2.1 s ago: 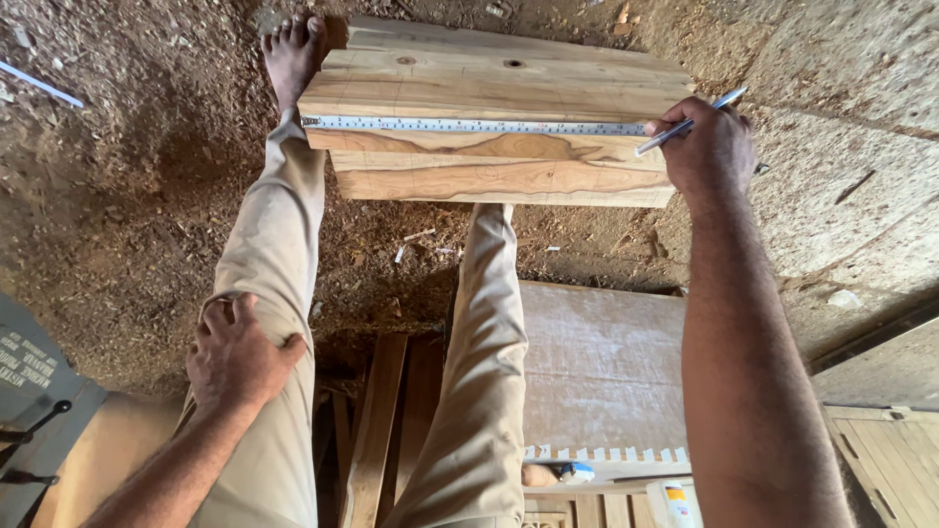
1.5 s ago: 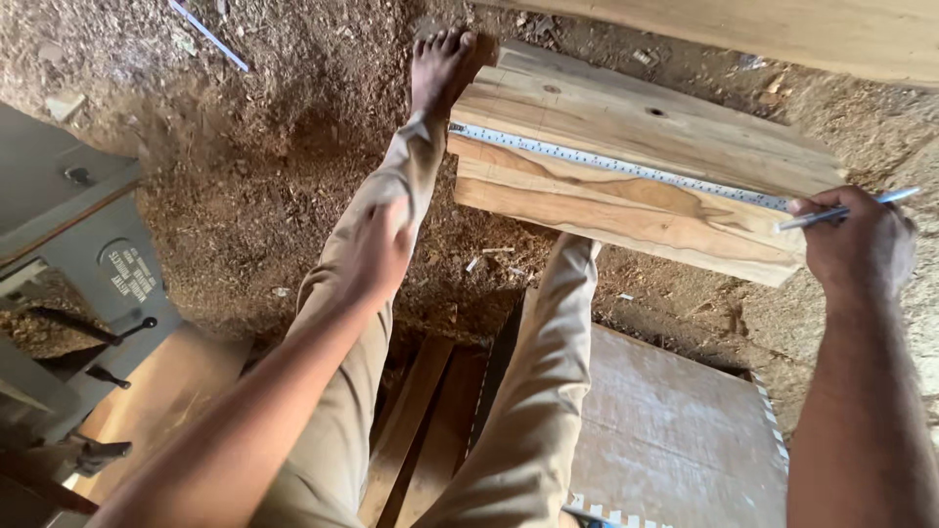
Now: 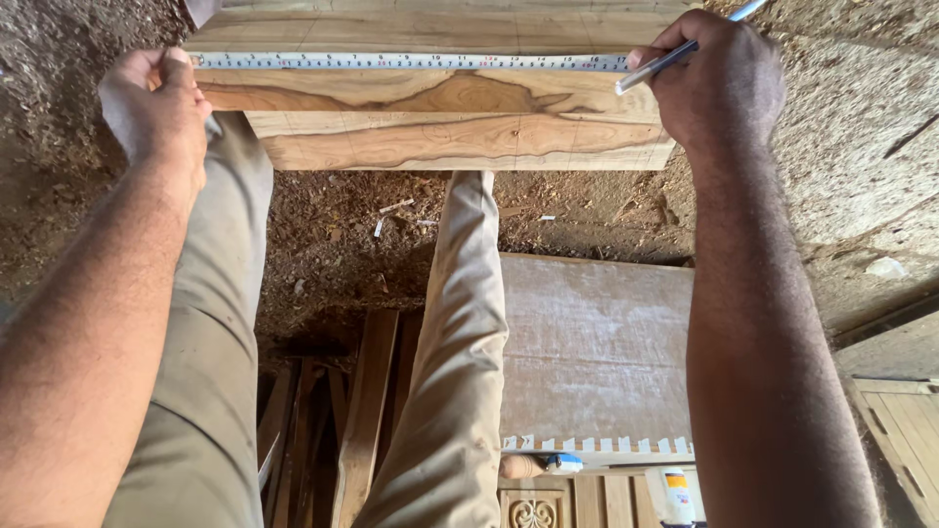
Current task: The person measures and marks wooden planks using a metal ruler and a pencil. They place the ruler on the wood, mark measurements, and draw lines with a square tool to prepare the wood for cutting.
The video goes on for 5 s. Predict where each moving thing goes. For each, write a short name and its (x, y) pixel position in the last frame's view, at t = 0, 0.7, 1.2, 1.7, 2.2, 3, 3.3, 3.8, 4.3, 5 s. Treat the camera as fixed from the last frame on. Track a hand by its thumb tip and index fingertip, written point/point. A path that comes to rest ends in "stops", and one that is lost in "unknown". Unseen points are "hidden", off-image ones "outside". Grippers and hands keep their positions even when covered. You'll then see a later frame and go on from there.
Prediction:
blue tape measure with metal blade: (415, 62) (410, 62) (369, 243) outside hidden hidden hidden outside outside outside
blue and white pen: (687, 48) (682, 41) (615, 294) outside hidden hidden hidden hidden outside outside
left hand: (182, 55)/(183, 57) (184, 58)/(183, 57) (116, 176)/(116, 176) outside unknown
right hand: (630, 60)/(662, 60) (623, 56)/(661, 54) (597, 279)/(586, 277) outside unknown

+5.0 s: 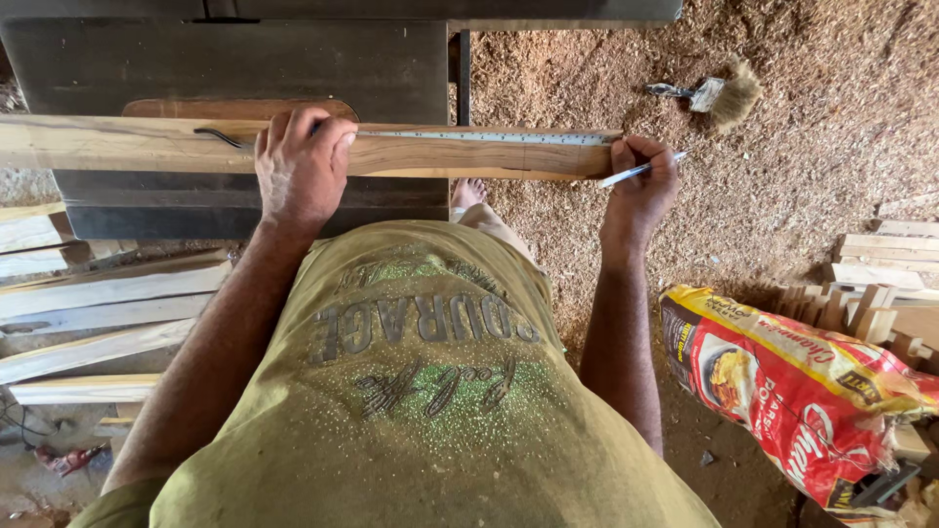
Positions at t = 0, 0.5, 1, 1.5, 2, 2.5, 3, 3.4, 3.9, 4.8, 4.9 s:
blue tape measure with metal blade: (469, 136) (448, 137) (344, 137) (285, 134) (315, 131) stops
blue and white pen: (640, 169) (633, 175) (539, 203) (329, 197) (336, 177) (341, 183) (334, 179) (338, 179) (333, 178) (361, 214) (363, 219)
left hand: (354, 137)/(350, 131) (324, 138)/(314, 125) (135, 125)/(131, 128) (112, 131)/(99, 129) (117, 129)/(119, 135) (105, 134)/(105, 135) stops
right hand: (623, 146)/(627, 144) (664, 152)/(653, 145) (492, 148)/(490, 147) (292, 160)/(298, 163) (304, 149)/(305, 149) (311, 148)/(313, 147) (305, 148)/(309, 149) (310, 148)/(312, 149) (306, 147)/(308, 147) (338, 181)/(337, 181) (334, 190)/(338, 191)

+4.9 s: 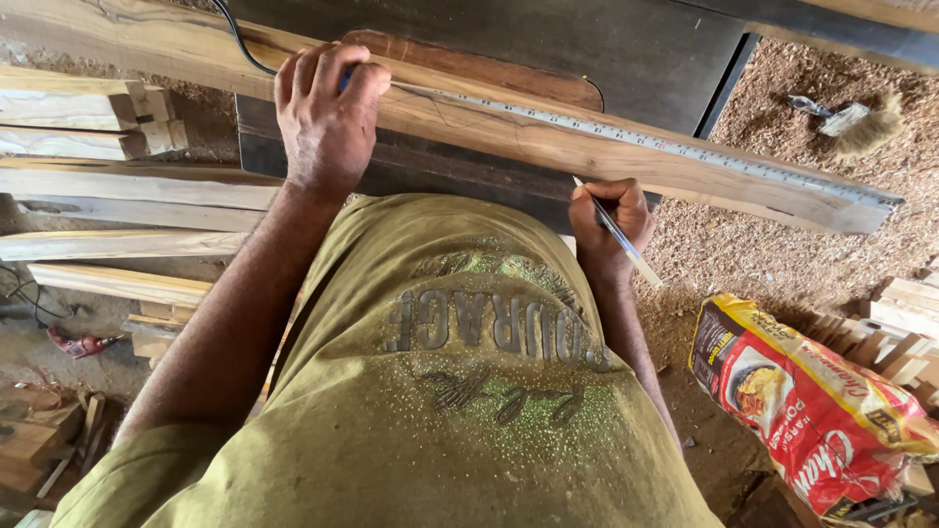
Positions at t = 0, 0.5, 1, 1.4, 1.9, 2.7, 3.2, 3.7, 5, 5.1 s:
blue tape measure with metal blade: (624, 136) (638, 140) (642, 141) (644, 140) (641, 140) (642, 142) (641, 142) (640, 142) (633, 138) (633, 139)
blue and white pen: (616, 232) (631, 226) (666, 206) (661, 205) (661, 206) (660, 206) (662, 212) (882, 241) (873, 239) (874, 240)
right hand: (585, 191)/(594, 195) (615, 183)/(623, 184) (644, 166)/(652, 171) (642, 163)/(651, 168) (641, 162)/(650, 168) (641, 164)/(648, 167) (648, 170)/(652, 172) (915, 219)/(933, 206) (897, 207)/(890, 199) (898, 209)/(898, 198)

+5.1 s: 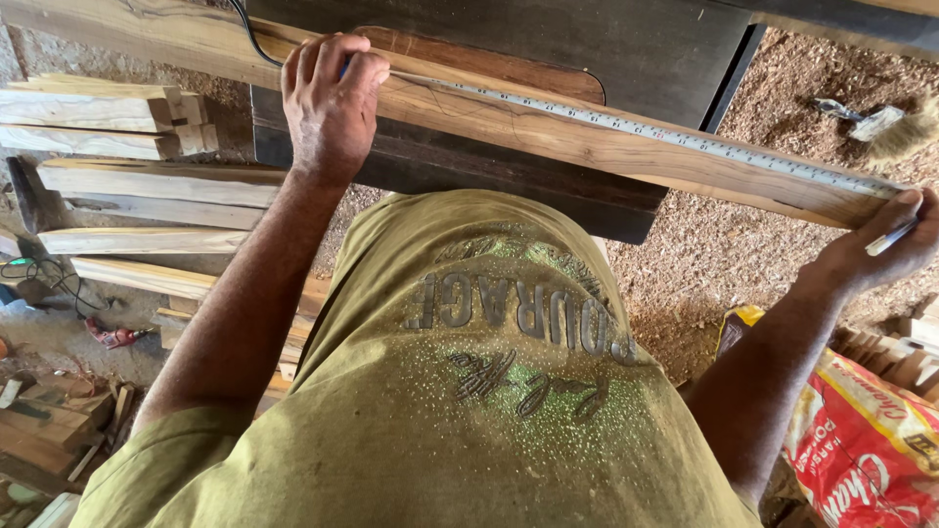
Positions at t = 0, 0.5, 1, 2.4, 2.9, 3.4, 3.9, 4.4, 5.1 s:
blue tape measure with metal blade: (631, 128) (630, 128) (630, 129) (676, 83) hidden hidden hidden hidden hidden
blue and white pen: (894, 236) (891, 236) (889, 236) (919, 134) outside outside (627, 227) (581, 193) (583, 190)
black try square: hidden hidden hidden outside outside outside (547, 127) (547, 139) (551, 138)
left hand: (381, 72)/(375, 69) (378, 72)/(374, 72) (377, 74)/(374, 74) (527, 60)/(514, 48) unknown
right hand: (918, 203)/(919, 192) (918, 200)/(923, 192) (918, 201)/(920, 194) (919, 82)/(916, 83) outside outside (628, 154)/(609, 156) (573, 162)/(584, 154) (576, 161)/(585, 158)

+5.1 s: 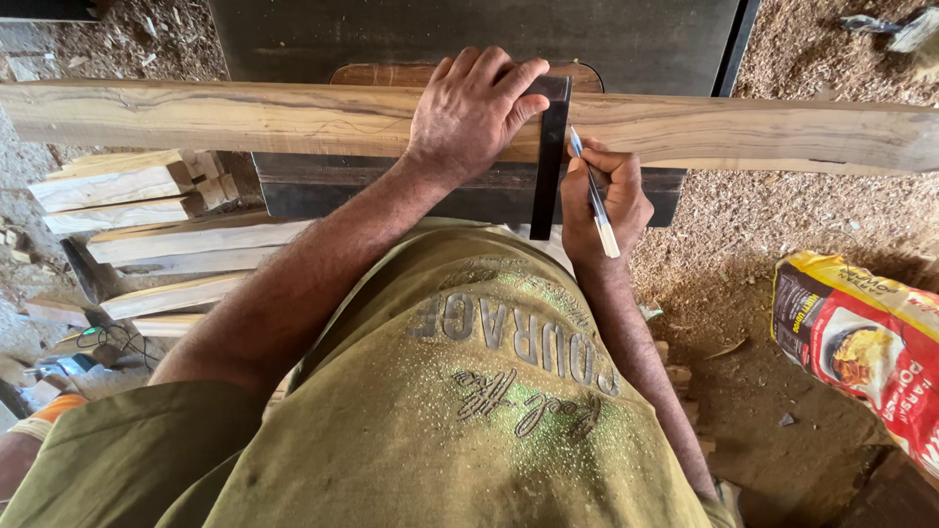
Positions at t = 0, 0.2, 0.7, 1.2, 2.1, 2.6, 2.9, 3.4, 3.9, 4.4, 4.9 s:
blue and white pen: (593, 192) (594, 191) (593, 190) (583, 192) (597, 227) (605, 192) (614, 224) (657, 199) (653, 195) stops
black try square: (550, 142) (551, 140) (550, 141) (551, 141) (552, 143) (552, 142) (552, 144) (616, 146) stops
left hand: (545, 109)/(537, 64) (546, 109)/(539, 63) (545, 111)/(538, 63) (547, 111)/(538, 63) (549, 113)/(538, 66) (548, 110)/(539, 62) (547, 111)/(534, 66) (619, 110)/(603, 69) stops
right hand: (580, 164)/(589, 158) (580, 164)/(589, 158) (579, 161)/(588, 157) (571, 165)/(584, 159) (583, 200)/(587, 204) (588, 154)/(591, 163) (598, 197)/(601, 203) (646, 168)/(657, 165) (643, 169)/(652, 163) (642, 165)/(654, 160) (641, 155)/(651, 153)

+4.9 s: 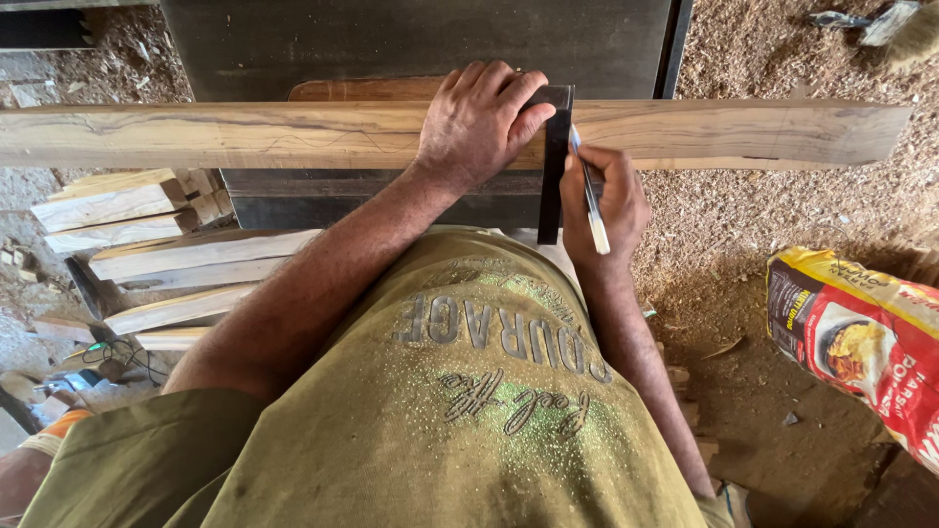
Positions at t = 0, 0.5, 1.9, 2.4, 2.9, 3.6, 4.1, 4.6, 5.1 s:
blue tape measure with metal blade: hidden hidden outside outside (427, 34) (621, 125) (628, 119) stops
blue and white pen: (590, 191) (590, 207) (654, 243) (699, 242) (745, 197) (924, 101) outside outside outside
black try square: (555, 148) (552, 149) outside hidden hidden hidden hidden hidden hidden
left hand: (552, 113)/(534, 79) (550, 114)/(533, 80) outside unknown
right hand: (575, 157)/(585, 155) (580, 181)/(586, 182) (640, 210)/(651, 210) (663, 218)/(673, 214) (701, 174)/(685, 164) (861, 119)/(825, 130) (906, 118)/(893, 119) (905, 116)/(895, 120) (915, 115)/(899, 118)

